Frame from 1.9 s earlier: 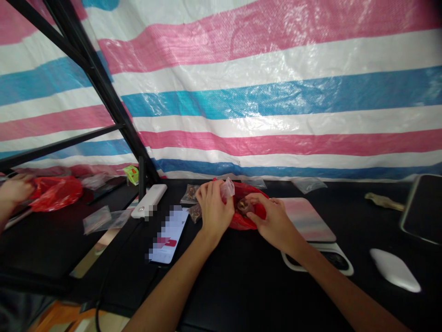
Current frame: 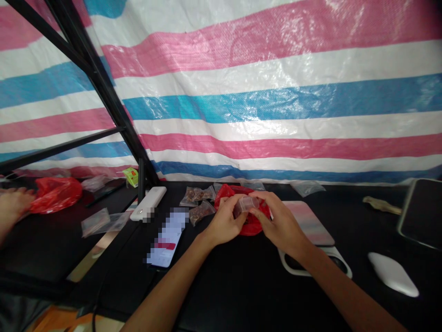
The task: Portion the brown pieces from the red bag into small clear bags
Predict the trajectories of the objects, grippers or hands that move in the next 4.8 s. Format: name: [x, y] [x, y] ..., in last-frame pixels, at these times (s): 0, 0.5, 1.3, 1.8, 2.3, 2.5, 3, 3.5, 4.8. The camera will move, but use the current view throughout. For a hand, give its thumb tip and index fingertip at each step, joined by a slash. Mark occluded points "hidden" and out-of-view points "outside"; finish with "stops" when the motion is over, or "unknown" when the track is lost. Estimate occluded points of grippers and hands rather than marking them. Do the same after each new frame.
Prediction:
small clear zip bag: [239, 208] [242, 211] [224, 200] [221, 201] [226, 203] [227, 203] [225, 202] [227, 203] [237, 207]
small clear plastic scoop cup: [247, 203] [251, 204] [249, 213] [249, 215] [246, 215] [247, 217] [247, 214] [247, 215] [247, 204]
left hand: [248, 212]/[252, 199] [258, 215]/[257, 206] [227, 205]/[223, 203] [224, 205]/[218, 202] [234, 207]/[225, 198] [236, 210]/[228, 200] [233, 207]/[228, 201] [234, 207]/[231, 204] [239, 209]/[242, 199]
right hand: [254, 207]/[249, 198] [251, 208]/[250, 201] [251, 217]/[247, 211] [256, 219]/[248, 214] [248, 221]/[243, 210] [253, 223]/[243, 215] [253, 221]/[243, 210] [247, 218]/[243, 208] [247, 210]/[241, 198]

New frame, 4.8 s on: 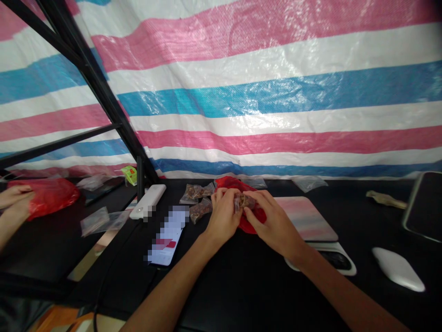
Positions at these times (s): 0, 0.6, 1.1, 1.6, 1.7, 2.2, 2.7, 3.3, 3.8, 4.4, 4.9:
red plastic bag: [242, 204] [242, 204] [242, 204] [242, 204] [242, 204] [242, 204] [242, 204] [242, 204] [242, 204] [245, 213] [247, 216]
small clear zip bag: [238, 204] [239, 204] [240, 206] [240, 201] [241, 201] [240, 201] [243, 205] [218, 191] [224, 195] [232, 199] [233, 200]
small clear plastic scoop cup: [248, 201] [247, 202] [244, 202] [251, 198] [253, 197] [251, 201] [251, 203] [253, 196] [249, 206] [253, 210] [252, 212]
left hand: [239, 206]/[243, 196] [252, 207]/[246, 199] [250, 210]/[247, 201] [247, 207]/[247, 194] [249, 206]/[248, 194] [246, 209]/[245, 195] [254, 213]/[250, 192] [223, 194]/[219, 192] [232, 202]/[229, 196] [239, 208]/[235, 199] [237, 213]/[236, 205]
right hand: [248, 207]/[242, 195] [255, 206]/[243, 202] [252, 211]/[237, 203] [251, 207]/[247, 192] [252, 205]/[251, 191] [252, 208]/[246, 194] [252, 208]/[245, 196] [259, 201]/[253, 192] [253, 210]/[247, 201] [258, 214]/[254, 208] [255, 214]/[254, 209]

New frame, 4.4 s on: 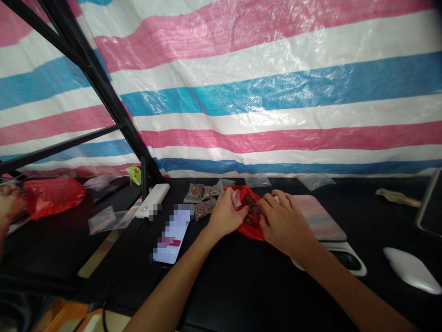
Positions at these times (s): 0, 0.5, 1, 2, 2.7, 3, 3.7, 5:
small clear zip bag: [235, 198] [237, 199] [232, 197] [226, 195] [231, 194] [238, 201] [241, 205] [226, 210]
small clear plastic scoop cup: [257, 209] [256, 211] [255, 212] [255, 209] [253, 199] [249, 198] [246, 202] [253, 212]
left hand: [243, 207]/[238, 198] [241, 212]/[240, 204] [245, 209]/[242, 201] [240, 203]/[237, 202] [239, 197]/[233, 192] [240, 202]/[240, 202] [251, 210]/[251, 199] [236, 203]/[232, 197]
right hand: [262, 213]/[258, 207] [260, 213]/[258, 208] [259, 217]/[251, 209] [256, 212]/[252, 205] [257, 206]/[256, 199] [254, 207]/[249, 195] [257, 211]/[241, 204] [260, 217]/[247, 211]

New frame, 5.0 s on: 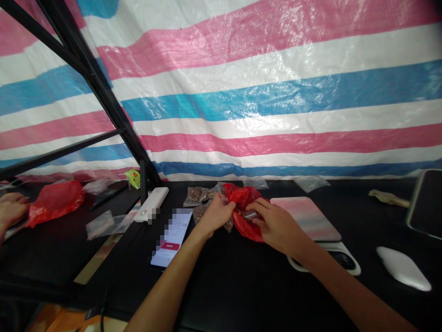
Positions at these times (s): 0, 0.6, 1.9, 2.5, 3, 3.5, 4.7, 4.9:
small clear zip bag: [225, 212] [226, 210] [241, 205] [233, 200] [234, 198] [277, 188] [294, 206] [293, 205]
small clear plastic scoop cup: [251, 214] [248, 214] [246, 200] [253, 192] [251, 208] hidden [243, 211] [243, 211]
left hand: [234, 205]/[231, 199] [236, 201]/[233, 204] [246, 210]/[244, 185] [244, 200]/[233, 182] [245, 199]/[235, 181] [248, 205]/[250, 198] [232, 196]/[232, 198] [231, 195]/[231, 197]
right hand: [258, 218]/[245, 212] [254, 221]/[253, 215] [256, 209]/[242, 201] [258, 201]/[255, 188] [244, 220]/[244, 194] [278, 194]/[274, 182] [300, 215]/[283, 192] [289, 211]/[284, 199]

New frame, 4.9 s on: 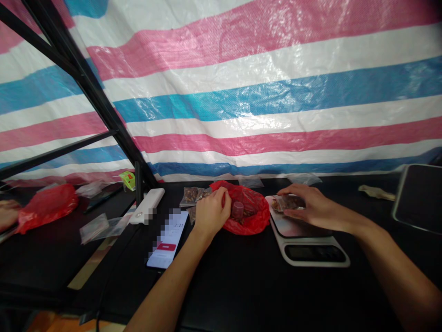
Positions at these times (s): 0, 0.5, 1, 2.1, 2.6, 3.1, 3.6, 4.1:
small clear zip bag: [287, 203] [260, 206] [258, 207] [281, 197] [285, 205] [285, 205] [285, 202] [255, 201]
left hand: [226, 195]/[227, 196] [229, 195]/[231, 198] [229, 194]/[231, 198] [234, 200]/[237, 200] [252, 218]/[250, 216] [235, 202]/[238, 205] [228, 200]/[231, 206] [220, 196]/[223, 202]
right hand: [283, 209]/[278, 197] [259, 210]/[250, 198] [254, 209]/[245, 192] [280, 201]/[266, 193] [294, 196]/[275, 187] [295, 209]/[275, 190] [286, 209]/[277, 193] [261, 204]/[248, 190]

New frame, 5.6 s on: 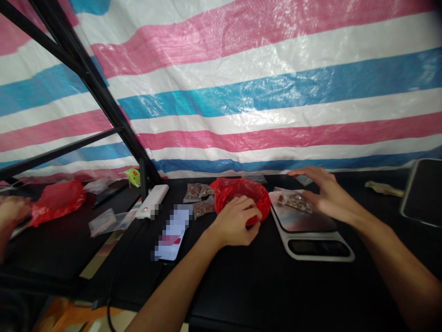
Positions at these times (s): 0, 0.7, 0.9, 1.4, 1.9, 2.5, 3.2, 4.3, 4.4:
small clear zip bag: [292, 200] [292, 200] [292, 200] [289, 196] [258, 190] [255, 193] [294, 201] stops
left hand: [258, 221]/[261, 221] [258, 210]/[262, 209] [254, 208]/[259, 208] [241, 199]/[245, 200] [233, 194]/[237, 197] [234, 194]/[238, 198] [259, 220]/[262, 214] [248, 206]/[256, 204] [249, 206]/[256, 205]
right hand: [304, 192]/[288, 177] [294, 197]/[286, 182] [291, 203]/[284, 184] [286, 201]/[281, 190] [260, 192]/[252, 192] [254, 195]/[245, 187] [298, 196]/[285, 182] [304, 203]/[286, 185] [302, 204]/[283, 185]

